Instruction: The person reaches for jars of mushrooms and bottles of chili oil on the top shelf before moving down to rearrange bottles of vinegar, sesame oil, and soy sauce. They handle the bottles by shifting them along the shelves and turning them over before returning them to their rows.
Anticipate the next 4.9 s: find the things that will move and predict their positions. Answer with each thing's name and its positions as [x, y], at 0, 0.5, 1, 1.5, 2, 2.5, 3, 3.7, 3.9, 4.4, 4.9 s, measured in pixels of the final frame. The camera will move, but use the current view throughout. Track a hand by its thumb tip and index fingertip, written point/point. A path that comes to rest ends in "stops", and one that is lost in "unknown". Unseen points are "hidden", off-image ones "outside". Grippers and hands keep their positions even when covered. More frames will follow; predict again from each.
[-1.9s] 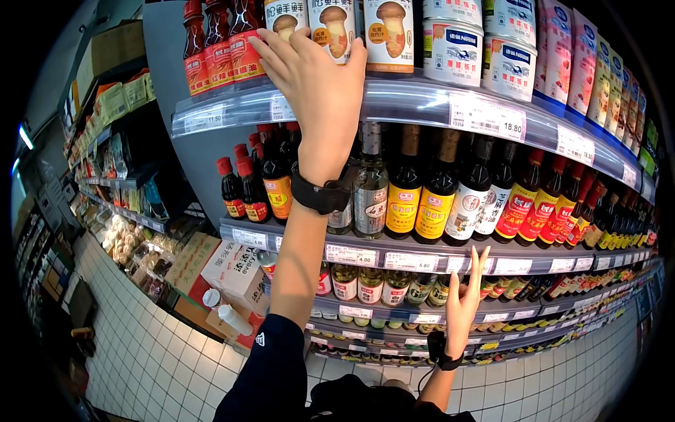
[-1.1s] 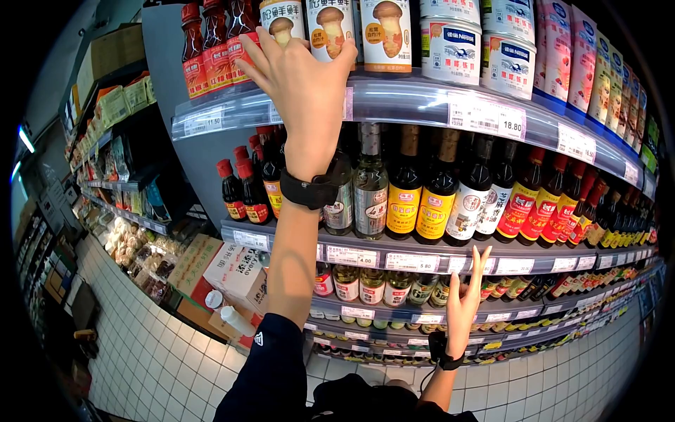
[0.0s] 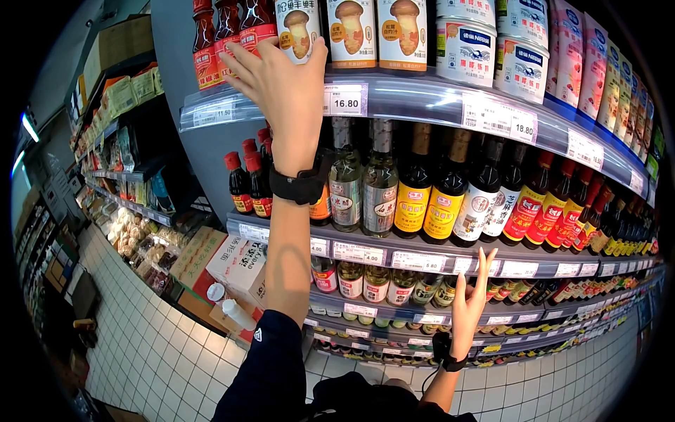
red chili oil bottle: [258, 27] [258, 27] [258, 27] [258, 27] [249, 39] [256, 42] [261, 37] stops
left hand: [322, 39]/[272, 41] [319, 37]/[275, 41] [320, 39]/[278, 42] [315, 37]/[274, 44] [269, 55]/[234, 56] [276, 48]/[240, 51] [247, 57]/[206, 63] [247, 60]/[216, 70] [240, 55]/[209, 60] [241, 32]/[213, 32] [235, 23]/[213, 28]

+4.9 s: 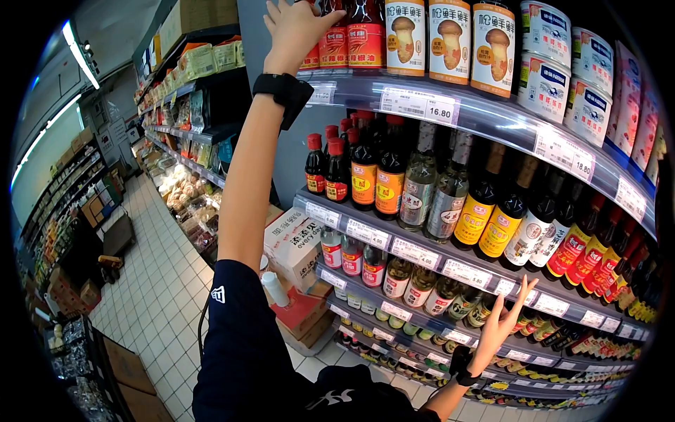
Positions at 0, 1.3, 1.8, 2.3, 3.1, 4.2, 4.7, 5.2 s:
left hand: [340, 15]/[316, 15] [288, 34]/[278, 22] [351, 295]/[354, 286] [428, 348]/[434, 340] [379, 252]/[380, 237] [400, 219]/[394, 200] [409, 224]/[400, 201] [410, 224]/[401, 200]
right hand: [505, 293]/[528, 273] [503, 297]/[527, 276] [507, 337]/[513, 324] [485, 362]/[487, 352] [493, 315]/[491, 304] [410, 142]/[430, 150] [419, 145]/[435, 155] [426, 139]/[443, 143]

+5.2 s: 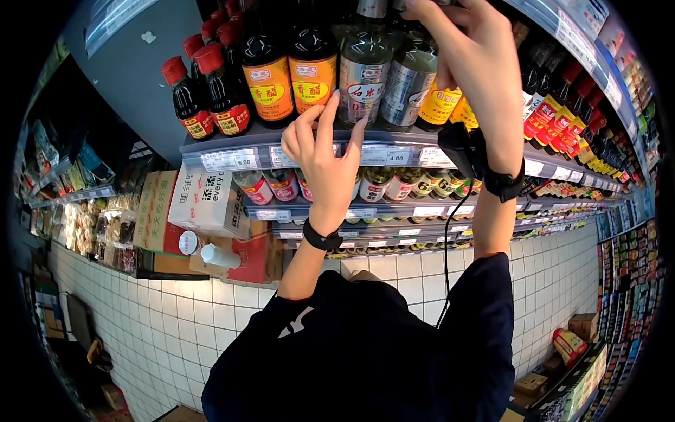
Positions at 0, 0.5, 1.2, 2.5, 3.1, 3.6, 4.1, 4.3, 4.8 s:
yellow-label dark sauce bottle: [438, 103] [438, 103] [438, 103] [438, 103] [438, 103] [445, 89] stops
yellow-label dark sauce bottle: [463, 112] [463, 112] [463, 112] [463, 112] [463, 112] [463, 112] [463, 112] [463, 112] [483, 100]
left hand: [360, 122]/[339, 94] [401, 122]/[397, 87] [409, 126]/[399, 84] [400, 122]/[399, 85] [405, 121]/[398, 88] [411, 120]/[399, 89] [441, 125]/[441, 93] [441, 124]/[438, 91] [441, 126]/[436, 90]
right hand: outside/[423, 2] [435, 11]/outside [431, 11]/[436, 7] [437, 17]/[449, 16] [507, 43]/[510, 21] [465, 29]/[474, 26] [465, 33]/[475, 36] [463, 39]/[477, 29] [503, 53]/[501, 40]

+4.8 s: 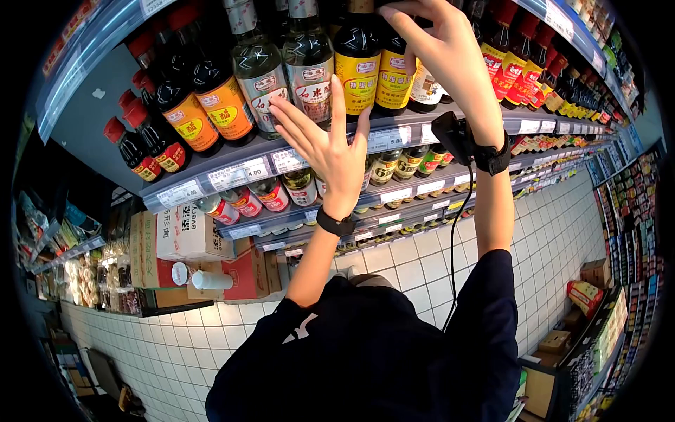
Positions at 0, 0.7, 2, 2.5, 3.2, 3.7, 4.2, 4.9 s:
white-label sesame oil bottle: [426, 82] [426, 82] [426, 82] [426, 82] [435, 68] stops
left hand: [365, 110]/[340, 76] [376, 105]/[344, 70] [395, 105]/[388, 72] unknown
right hand: [390, 11]/outside [395, 3]/[418, 0] [413, 8]/[421, 6] [412, 12]/[418, 2] [459, 25]/[446, 17] [474, 23]/[463, 14] [488, 19]/[478, 5] [458, 22]/[446, 8]

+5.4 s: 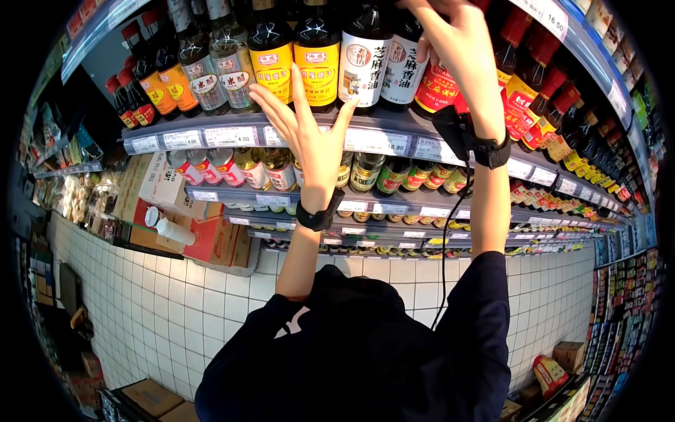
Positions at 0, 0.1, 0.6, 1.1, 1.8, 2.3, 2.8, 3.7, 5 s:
red-and-yellow-label oil bottle: [437, 84] [437, 84] [437, 84] [437, 84] [437, 84] [437, 84] [437, 84] [452, 72] [459, 77]
left hand: [357, 101]/[294, 61] [358, 101]/[294, 62] [397, 107]/[373, 59] [405, 107]/[395, 65] [406, 111]/[396, 63] [406, 113]/[396, 65] [409, 109]/[396, 65] [431, 108]/[419, 64] [447, 112]/[441, 69]
right hand: outside outside/[434, 5] [407, 12]/[431, 2] [420, 5]/[443, 1] [422, 8]/[446, 2] [422, 10]/[438, 9] [472, 13]/[472, 22] [465, 20]/[479, 20] [549, 56]/[548, 61]

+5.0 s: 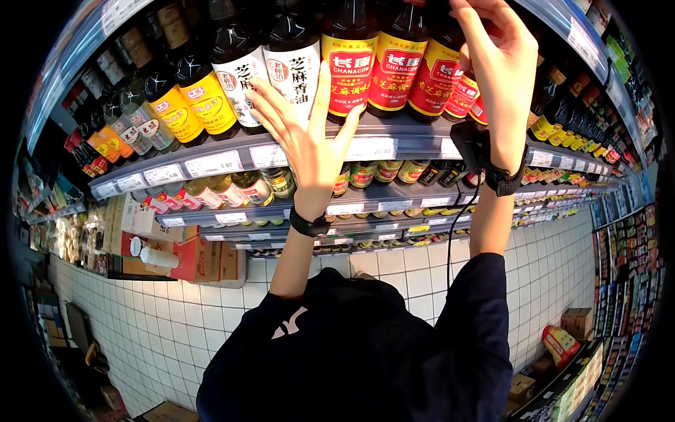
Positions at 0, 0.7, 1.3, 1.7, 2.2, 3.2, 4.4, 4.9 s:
red-and-yellow-label oil bottle: [348, 65] [348, 65] [348, 65] [348, 65] [350, 49] [348, 63] stops
left hand: [358, 105]/[328, 60] [369, 123]/[347, 81] [377, 145]/[358, 106] [424, 70]/[417, 20] [418, 52]/[397, 3] [398, 115]/[397, 76] [385, 109]/[376, 68] [386, 108]/[377, 68]
right hand: [458, 1]/[460, 8] [531, 95]/[528, 85] [496, 123]/[497, 114] [462, 77]/[484, 48] [452, 56]/[477, 22] [465, 58]/[494, 30] outside/[426, 11] [413, 8]/[417, 15]

